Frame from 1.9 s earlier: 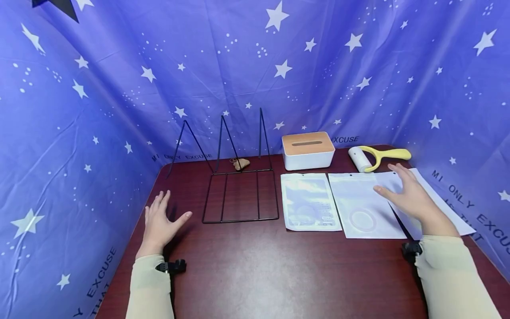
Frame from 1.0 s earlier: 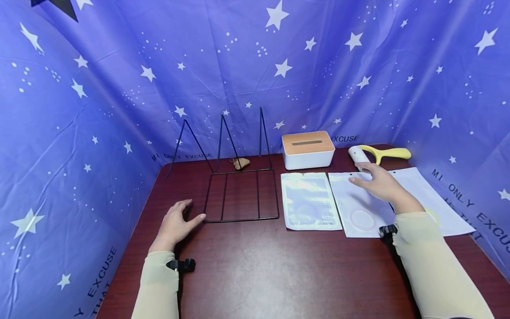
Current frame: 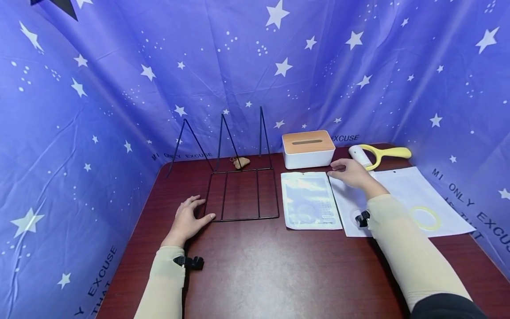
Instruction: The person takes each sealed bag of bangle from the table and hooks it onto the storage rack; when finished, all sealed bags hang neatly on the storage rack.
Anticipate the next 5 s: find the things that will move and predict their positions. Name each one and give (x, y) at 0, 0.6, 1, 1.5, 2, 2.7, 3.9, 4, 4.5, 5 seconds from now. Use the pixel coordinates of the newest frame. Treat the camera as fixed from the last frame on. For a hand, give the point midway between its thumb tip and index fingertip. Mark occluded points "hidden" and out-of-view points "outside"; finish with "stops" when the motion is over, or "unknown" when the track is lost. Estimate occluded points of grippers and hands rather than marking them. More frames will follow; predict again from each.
clear sealed bangle bag: (310, 201) (309, 201) (308, 201) (307, 199) (307, 197) (310, 191) (308, 182) (308, 182) (308, 183) (305, 186)
right hand: (334, 169) (327, 176) (327, 178) (327, 176) (327, 176) (331, 168) (338, 163) stops

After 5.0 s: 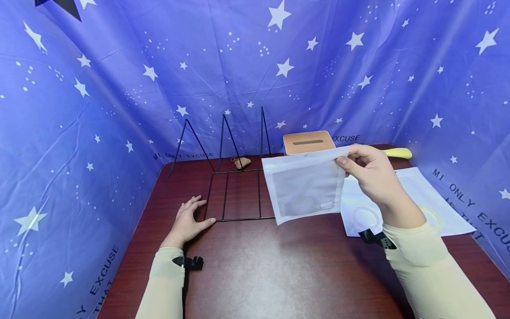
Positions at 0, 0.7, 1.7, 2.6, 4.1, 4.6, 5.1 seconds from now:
clear sealed bangle bag: (307, 185) (292, 187) (260, 194) (239, 203) (189, 206) (185, 204) (183, 201)
left hand: (212, 211) (207, 206) (205, 192) (200, 196) (150, 193) (146, 192) (147, 187)
right hand: (342, 160) (324, 160) (287, 168) (262, 181) (221, 190) (214, 189) (212, 186)

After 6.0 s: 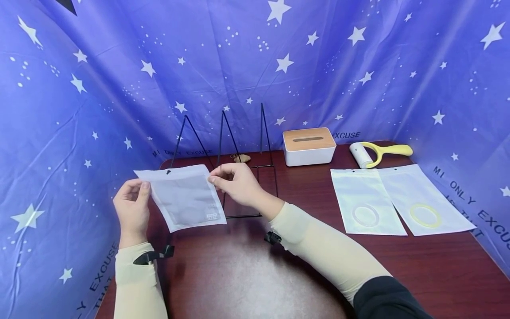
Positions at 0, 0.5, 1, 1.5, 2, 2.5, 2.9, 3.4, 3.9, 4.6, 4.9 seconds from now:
clear sealed bangle bag: (184, 197) (189, 186) (191, 174) (193, 163) (193, 155) stops
left hand: (149, 182) (155, 173) (159, 162) (162, 150) (164, 139) (167, 135) (167, 136) (164, 143) (163, 161) (187, 190) (200, 197)
right hand: (211, 179) (215, 173) (214, 158) (215, 146) (216, 138) (217, 132) (217, 134) (220, 139) (229, 150) (275, 168) (306, 160)

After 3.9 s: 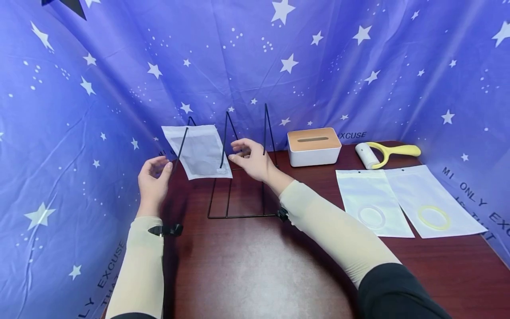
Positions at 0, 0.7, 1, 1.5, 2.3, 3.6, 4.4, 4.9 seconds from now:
left hand: (169, 161) (192, 190) (204, 197) (211, 205) (214, 212) stops
right hand: (233, 150) (279, 168) (310, 160) (355, 147) (385, 159) (391, 177) (387, 176) (387, 173)

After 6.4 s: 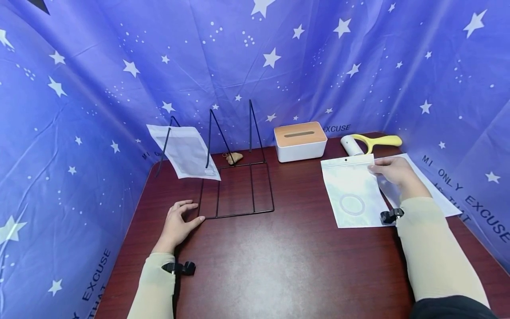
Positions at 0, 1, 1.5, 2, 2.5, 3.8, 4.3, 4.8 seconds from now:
sealed bag with pale purple bangle: (353, 191) (352, 178) (352, 163) (347, 170) (323, 179) (266, 194) (254, 191) (247, 190)
left hand: (203, 213) (202, 212) (203, 212) (202, 213) (203, 213) (203, 212) (202, 212) (199, 202)
right hand: (376, 164) (384, 150) (383, 144) (380, 141) (360, 150) (293, 166) (279, 163) (272, 162)

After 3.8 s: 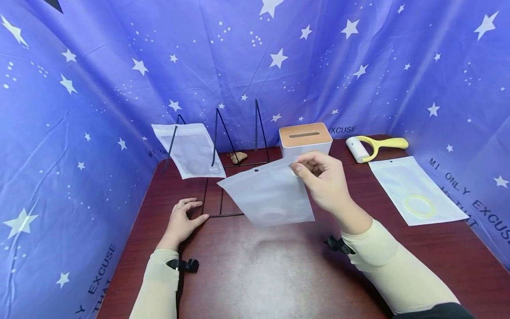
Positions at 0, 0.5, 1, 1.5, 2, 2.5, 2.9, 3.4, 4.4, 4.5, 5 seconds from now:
sealed bag with pale purple bangle: (271, 193) (259, 190) (252, 189) (248, 188) (237, 192) (225, 189) (222, 188) (224, 183) (225, 161) (224, 160) (223, 155)
left hand: (207, 211) (207, 210) (204, 200) (208, 191) (202, 189) (191, 184) (190, 179) (194, 172) (195, 150) (195, 148) (194, 143)
right hand: (299, 166) (285, 163) (278, 162) (272, 161) (262, 166) (252, 166) (248, 164) (249, 160) (248, 140) (248, 139) (246, 133)

